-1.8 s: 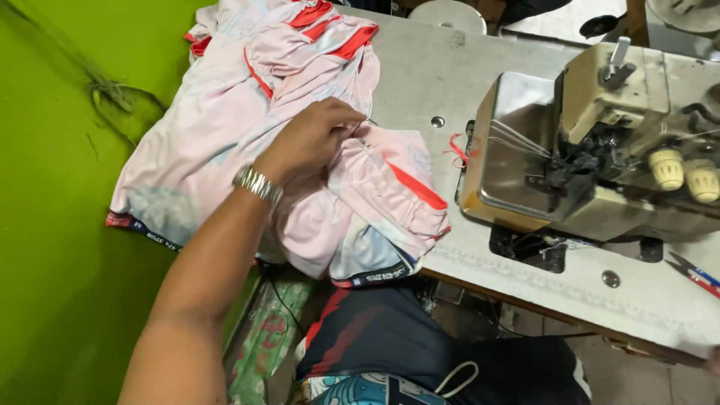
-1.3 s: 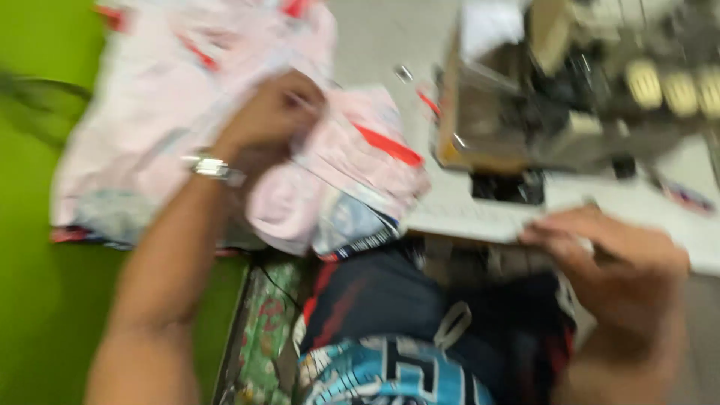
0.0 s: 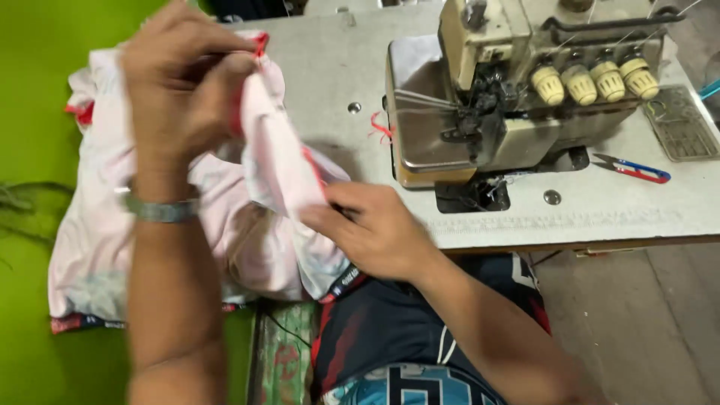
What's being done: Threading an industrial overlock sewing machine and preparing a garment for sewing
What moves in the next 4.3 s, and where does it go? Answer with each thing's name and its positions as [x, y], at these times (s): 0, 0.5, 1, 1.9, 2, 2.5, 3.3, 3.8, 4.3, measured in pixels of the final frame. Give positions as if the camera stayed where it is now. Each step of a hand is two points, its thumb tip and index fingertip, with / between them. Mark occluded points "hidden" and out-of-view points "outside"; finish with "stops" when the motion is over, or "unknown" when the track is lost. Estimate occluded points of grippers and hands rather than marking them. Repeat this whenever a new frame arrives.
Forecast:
pink sleeveless jersey with red trim: [287, 197] [392, 201] [426, 184] [423, 175] [411, 189] [417, 189] [416, 164] [398, 181] [417, 186]
red and blue thread snips: [634, 170] [634, 170] [634, 170] [530, 216] [518, 221] [529, 251] [513, 220] [494, 241] [513, 247]
left hand: [254, 49]/[253, 51] [437, 122]/[432, 129] [457, 132]/[470, 118] [457, 132]/[469, 122] [457, 131]/[469, 122] [449, 137]/[467, 116] [428, 94]/[455, 74] [455, 123]/[454, 113] [445, 124]/[461, 97]
right hand: [303, 213]/[325, 231] [460, 234]/[446, 240] [489, 239]/[471, 244] [504, 219]/[502, 194] [488, 215]/[481, 195] [492, 246]/[507, 270] [475, 217]/[479, 243] [460, 243]/[474, 260] [477, 244]/[498, 271]

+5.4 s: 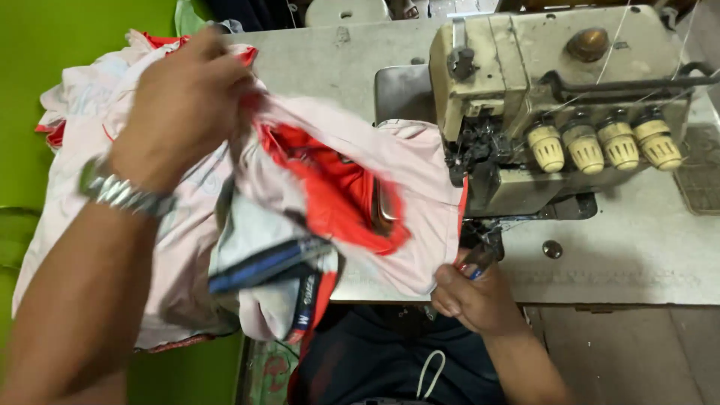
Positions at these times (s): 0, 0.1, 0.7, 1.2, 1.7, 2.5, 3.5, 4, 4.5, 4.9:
pink sleeveless jersey with red trim: [332, 214] [344, 217] [373, 223] [381, 202] [383, 214] [393, 216] [401, 218] [396, 205] [379, 198] [379, 187]
red and blue thread snips: [476, 266] [476, 274] [515, 308] [504, 262] [507, 289] [513, 286] [508, 289] [500, 253] [501, 249] [514, 243]
left hand: [257, 87]/[240, 87] [332, 119]/[349, 91] [442, 189]/[450, 164] [430, 139]/[428, 124] [425, 189]/[436, 163] [431, 175]/[444, 152] [436, 189]/[453, 165] [428, 160]/[446, 136] [407, 284]/[399, 254] [427, 238]/[433, 213]
right hand: [437, 268]/[459, 284] [438, 274]/[461, 293] [477, 307]/[461, 306] [468, 258]/[482, 276] [473, 299]/[469, 314] [475, 285]/[458, 283] [472, 286]/[457, 294] [461, 250]/[475, 272] [467, 242]/[452, 237] [477, 237]/[473, 257]

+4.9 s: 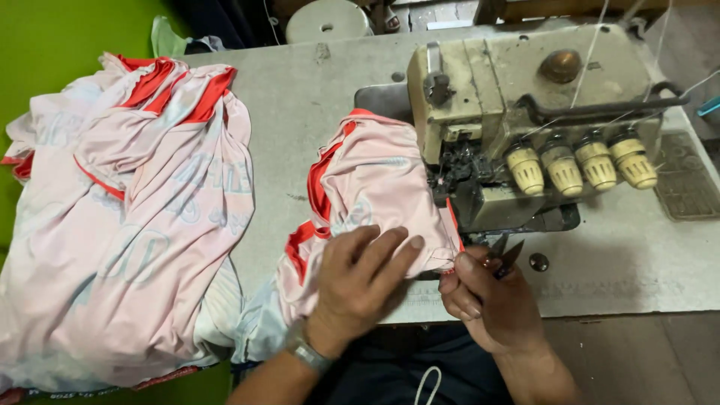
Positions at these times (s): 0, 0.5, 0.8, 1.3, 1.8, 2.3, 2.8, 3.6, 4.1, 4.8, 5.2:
pink sleeveless jersey with red trim: [360, 214] [367, 203] [364, 198] [364, 194] [339, 208] [320, 249] [325, 273] [290, 270] [167, 320] [275, 344] [273, 340]
red and blue thread snips: [498, 263] [490, 273] [491, 259] [497, 250] [493, 258] [486, 276] [442, 219] [460, 234] [439, 263] [444, 246] [417, 270]
left hand: [409, 266]/[414, 242] [411, 261]/[430, 255] [403, 243]/[434, 238] [397, 225]/[427, 211] [384, 191]/[404, 149] [386, 145]/[381, 133] [384, 186]/[373, 200] [309, 130]/[300, 143] [105, 199]/[119, 195] [376, 272]/[372, 271] [369, 239]/[374, 235]
right hand: [461, 259]/[459, 279] [451, 263]/[439, 280] [458, 243]/[444, 278] [467, 238]/[452, 256] [476, 252]/[471, 238] [477, 289]/[471, 255] [430, 226]/[434, 192] [412, 242]/[420, 197] [392, 256]/[394, 258] [402, 244]/[407, 255] [393, 276]/[390, 253]

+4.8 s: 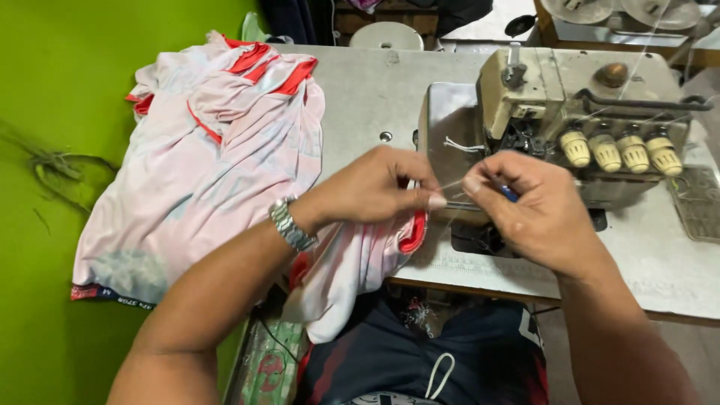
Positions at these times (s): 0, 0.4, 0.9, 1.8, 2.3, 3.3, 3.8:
pink sleeveless jersey with red trim: [349, 253] [349, 249] [354, 248] [329, 248] [298, 242] [302, 308] outside
red and blue thread snips: [503, 189] [469, 218] [467, 211] [463, 229] [393, 218] [360, 275] hidden
left hand: [443, 205]/[436, 209] [441, 179]/[444, 179] [449, 181]/[454, 180] [348, 197]/[343, 201] [294, 152]/[288, 169] [291, 227]/[281, 233] outside
right hand: [468, 184]/[470, 195] [450, 219]/[446, 205] [441, 202]/[441, 202] [430, 229]/[416, 210] [360, 233]/[356, 230] [302, 334]/[320, 195] [479, 331]/[488, 312]

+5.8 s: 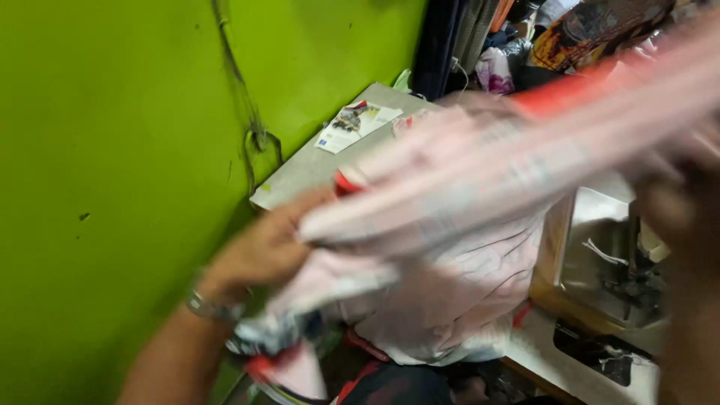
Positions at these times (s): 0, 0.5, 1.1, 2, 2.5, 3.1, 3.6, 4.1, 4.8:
pink sleeveless jersey with red trim: [450, 191] [325, 157] [337, 179] [346, 177] [345, 191] [344, 182] [423, 224] [397, 254] [394, 243]
red and blue thread snips: hidden [509, 321] [560, 354] [521, 351] [520, 338] [534, 318] [540, 317] [546, 315] [419, 299]
left hand: [330, 244]/[355, 211] [290, 188]/[295, 173] [314, 156]/[331, 140] [348, 83]/[344, 86] [356, 119]/[358, 123] [381, 103]/[373, 113] [542, 188]/[528, 190] [381, 246]/[404, 243] [338, 233]/[342, 229]
right hand: outside [476, 329]/[460, 300] [516, 351]/[495, 343] [489, 354]/[467, 347] [487, 336]/[466, 332] [506, 314]/[481, 314] [627, 305]/[614, 308] [501, 303]/[494, 286] [405, 296]/[403, 286]

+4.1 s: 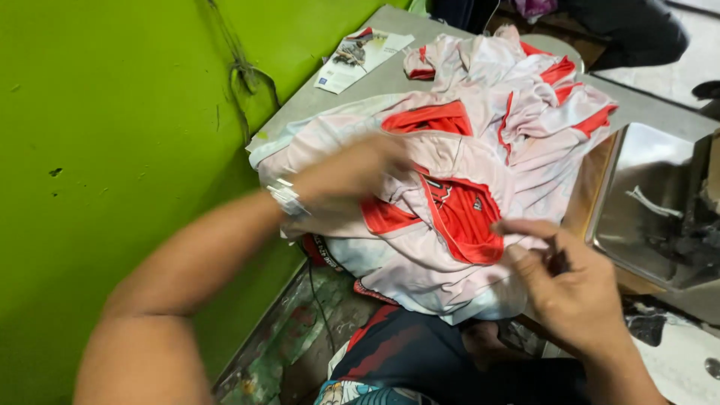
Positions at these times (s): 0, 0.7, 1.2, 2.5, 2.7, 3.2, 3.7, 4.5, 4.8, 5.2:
pink sleeveless jersey with red trim: [394, 197] [394, 185] [397, 25] [492, 210] [500, 210] [495, 204] [514, 209] [522, 210] [531, 206] [529, 200]
red and blue thread snips: [557, 261] [418, 244] hidden [632, 338] [643, 331] [608, 340] [651, 380] [646, 386] [673, 378] [676, 345]
left hand: [377, 189]/[402, 184] [334, 176]/[338, 171] [480, 90]/[518, 83] [657, 246]/[674, 245] [669, 238]/[673, 235] [622, 261]/[681, 260] [641, 253]/[680, 259] [670, 265]/[696, 258] [655, 256]/[687, 247] [663, 220]/[688, 214]
right hand: [507, 248]/[500, 230] [403, 241]/[401, 231] [556, 10]/[588, 21] [612, 307]/[597, 319] [621, 302]/[608, 310] [577, 317]/[579, 335] [618, 356]/[607, 357] [610, 366]/[608, 372] [640, 361]/[629, 367] [642, 325]/[633, 337]

